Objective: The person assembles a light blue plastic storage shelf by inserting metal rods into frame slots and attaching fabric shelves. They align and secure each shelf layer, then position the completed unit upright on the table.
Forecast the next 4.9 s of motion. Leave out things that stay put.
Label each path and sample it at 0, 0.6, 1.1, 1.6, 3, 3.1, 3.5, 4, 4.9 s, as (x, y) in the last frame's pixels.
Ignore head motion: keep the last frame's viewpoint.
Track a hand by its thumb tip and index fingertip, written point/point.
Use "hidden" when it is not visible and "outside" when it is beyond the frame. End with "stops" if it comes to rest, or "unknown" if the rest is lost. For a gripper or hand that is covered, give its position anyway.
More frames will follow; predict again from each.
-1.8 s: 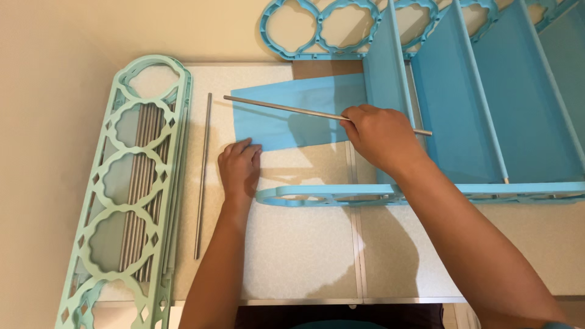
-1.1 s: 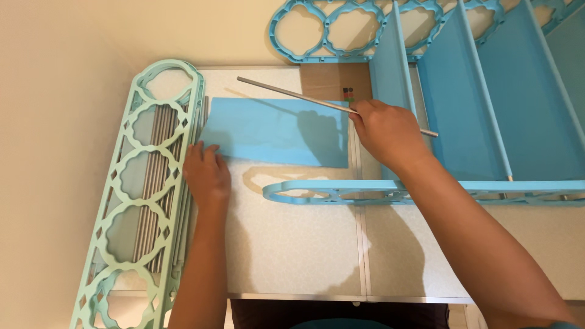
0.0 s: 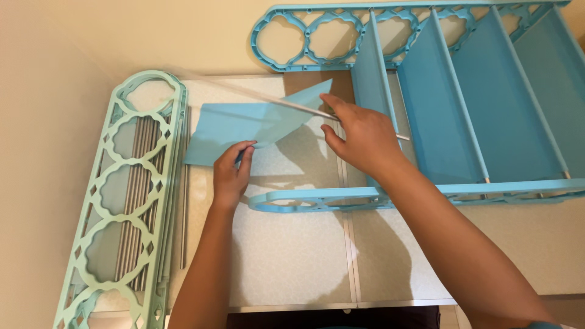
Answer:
light blue fabric sheet: (260, 124) (281, 109) (273, 116) (262, 116) (265, 134) (260, 136) (270, 133) (263, 130) (269, 134)
silver metal rod: (294, 106) (272, 117) (266, 113) (264, 117) (359, 99) (372, 103) (394, 101) (406, 114) (397, 117)
left hand: (252, 149)/(252, 142) (257, 142)/(258, 134) (285, 164)/(276, 143) (317, 140)/(299, 139) (309, 129)/(303, 124) (312, 130)/(305, 125) (299, 128)/(293, 120) (316, 133)/(313, 127) (322, 134)/(315, 114)
right hand: (324, 128)/(322, 96) (326, 128)/(325, 121) (326, 124)/(323, 113) (321, 128)/(321, 118) (402, 98)/(392, 90) (408, 99)/(402, 98) (436, 98)/(423, 113) (391, 124)/(374, 116) (348, 140)/(347, 129)

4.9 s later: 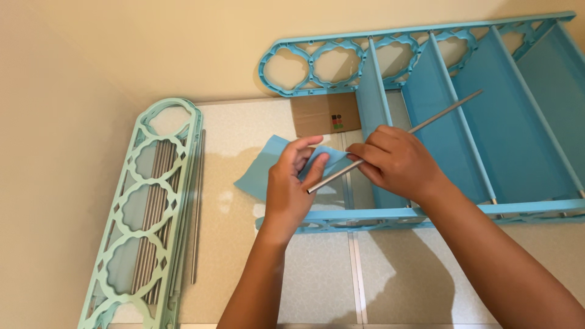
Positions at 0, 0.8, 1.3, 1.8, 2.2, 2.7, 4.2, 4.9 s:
light blue fabric sheet: (277, 157) (290, 152) (292, 151) (279, 153) (263, 170) (259, 187) (259, 179) (257, 185)
silver metal rod: (399, 139) (438, 126) (447, 123) (449, 123) (454, 121) (460, 119) (441, 145) (347, 160)
left hand: (327, 156)/(320, 138) (329, 163)/(328, 157) (328, 166)/(324, 160) (324, 162)/(318, 157) (326, 161)/(321, 152) (332, 166)/(328, 159) (337, 167)/(337, 160) (338, 168)/(338, 158)
right hand: (353, 162)/(351, 151) (371, 151)/(371, 133) (376, 148)/(381, 131) (376, 149)/(378, 132) (376, 152)/(378, 132) (393, 145)/(386, 141) (529, 135)/(580, 121) (475, 137)/(475, 115)

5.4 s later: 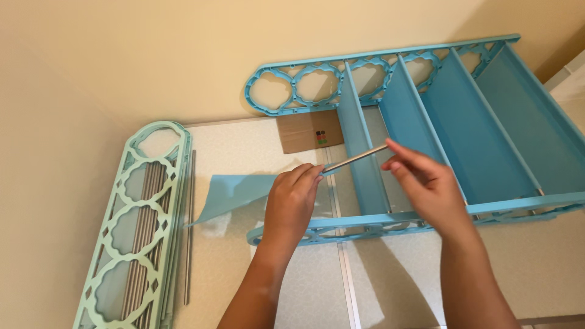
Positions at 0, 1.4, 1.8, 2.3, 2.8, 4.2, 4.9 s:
light blue fabric sheet: (251, 190) (283, 167) (275, 177) (312, 143) (323, 149) (407, 166) (424, 163)
silver metal rod: (288, 183) (278, 184) (281, 189) (304, 159) (278, 147) (397, 121) (419, 114)
left hand: (322, 177)/(322, 165) (331, 186)/(331, 165) (334, 187)/(329, 162) (327, 194)/(323, 185) (294, 200)/(276, 170) (352, 151)/(361, 135) (355, 137)/(368, 124)
right hand: (395, 169)/(390, 145) (343, 184)/(342, 176) (339, 189)/(335, 174) (357, 179)/(359, 170) (296, 269)/(289, 254) (423, 209)/(447, 186) (413, 207)/(419, 198)

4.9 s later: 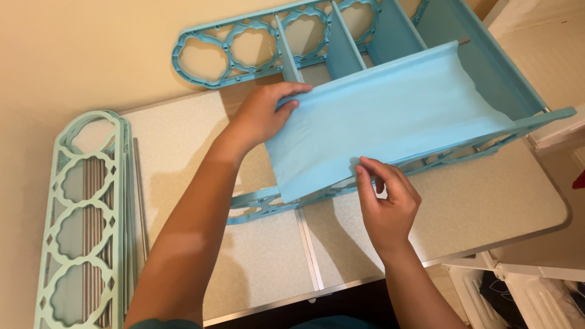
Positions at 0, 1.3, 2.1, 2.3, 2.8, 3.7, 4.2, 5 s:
silver metal rod: (370, 71) (357, 80) stops
silver metal rod: (141, 203) (141, 203) (141, 203) (141, 203) (162, 205) (183, 174) (280, 158) (465, 158)
left hand: (298, 104)/(309, 88) (305, 207)/(308, 196) (184, 232)/(154, 221) (186, 238)/(155, 229) (186, 240)/(172, 222) (165, 235)/(163, 220) (212, 221)/(214, 199) (326, 190)/(324, 173)
right hand: (360, 169)/(363, 160) (318, 203)/(321, 179) (272, 230)/(272, 223) (273, 228)/(271, 221) (273, 230)/(271, 223) (274, 249)/(268, 240) (342, 240)/(336, 235) (446, 157)/(448, 146)

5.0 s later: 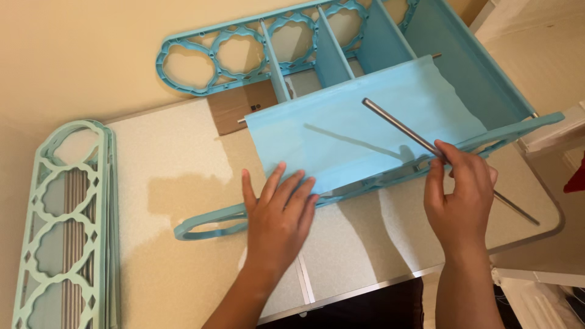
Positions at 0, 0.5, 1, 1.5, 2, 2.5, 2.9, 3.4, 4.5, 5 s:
light blue fabric sheet: (361, 130) (354, 130) (340, 130) (332, 130) (328, 128) (316, 126) (297, 115) (293, 111) stops
silver metal rod: (338, 89) (338, 89) (326, 85) (326, 86) (321, 85) (320, 81) (309, 73) stops
silver metal rod: (452, 162) (435, 167) (430, 164) (495, 162) (478, 159) (455, 171) (420, 159) (416, 157) (484, 174) (486, 180)
left hand: (315, 197)/(312, 180) (290, 195)/(286, 180) (325, 191)/(315, 164) (359, 179)/(360, 163) (361, 186)/(354, 155) (351, 177)/(344, 147) (358, 167)/(360, 139) (366, 163)/(377, 137) (364, 138)/(369, 129) (370, 144)/(375, 136)
right hand: (434, 161)/(436, 149) (400, 166)/(398, 153) (384, 173)/(390, 153) (454, 151)/(456, 139) (451, 149)/(458, 140) (426, 155)/(427, 159) (397, 150)/(404, 157) (389, 146)/(402, 166) (457, 165)/(459, 158) (453, 170)/(455, 162)

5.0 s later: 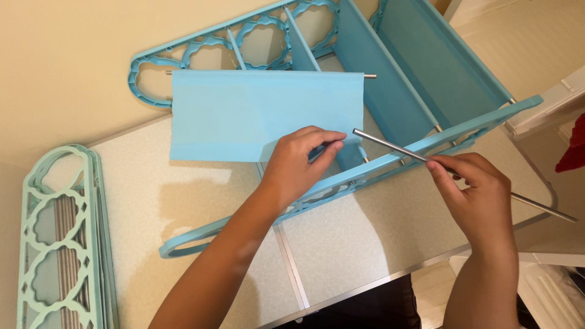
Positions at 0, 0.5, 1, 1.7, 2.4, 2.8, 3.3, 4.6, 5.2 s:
light blue fabric sheet: (267, 116) (267, 114) (265, 116) (265, 112) (259, 112) (262, 113) (256, 111) stops
silver metal rod: (463, 175) (461, 174) (453, 168) (474, 158) (476, 154) (475, 157) (472, 149) (448, 151) (324, 149)
left hand: (342, 146)/(346, 137) (336, 146)/(339, 140) (330, 142)/(333, 134) (343, 150)/(345, 140) (345, 153)/(349, 144) (339, 153)/(349, 140) (338, 156)/(347, 143) stops
right hand: (430, 165)/(433, 157) (429, 167)/(432, 158) (424, 162)/(426, 151) (437, 158)/(444, 149) (437, 152)/(446, 151) (433, 157)/(436, 149) (407, 152)/(412, 146) (524, 159)/(580, 138) (447, 160)/(457, 146)

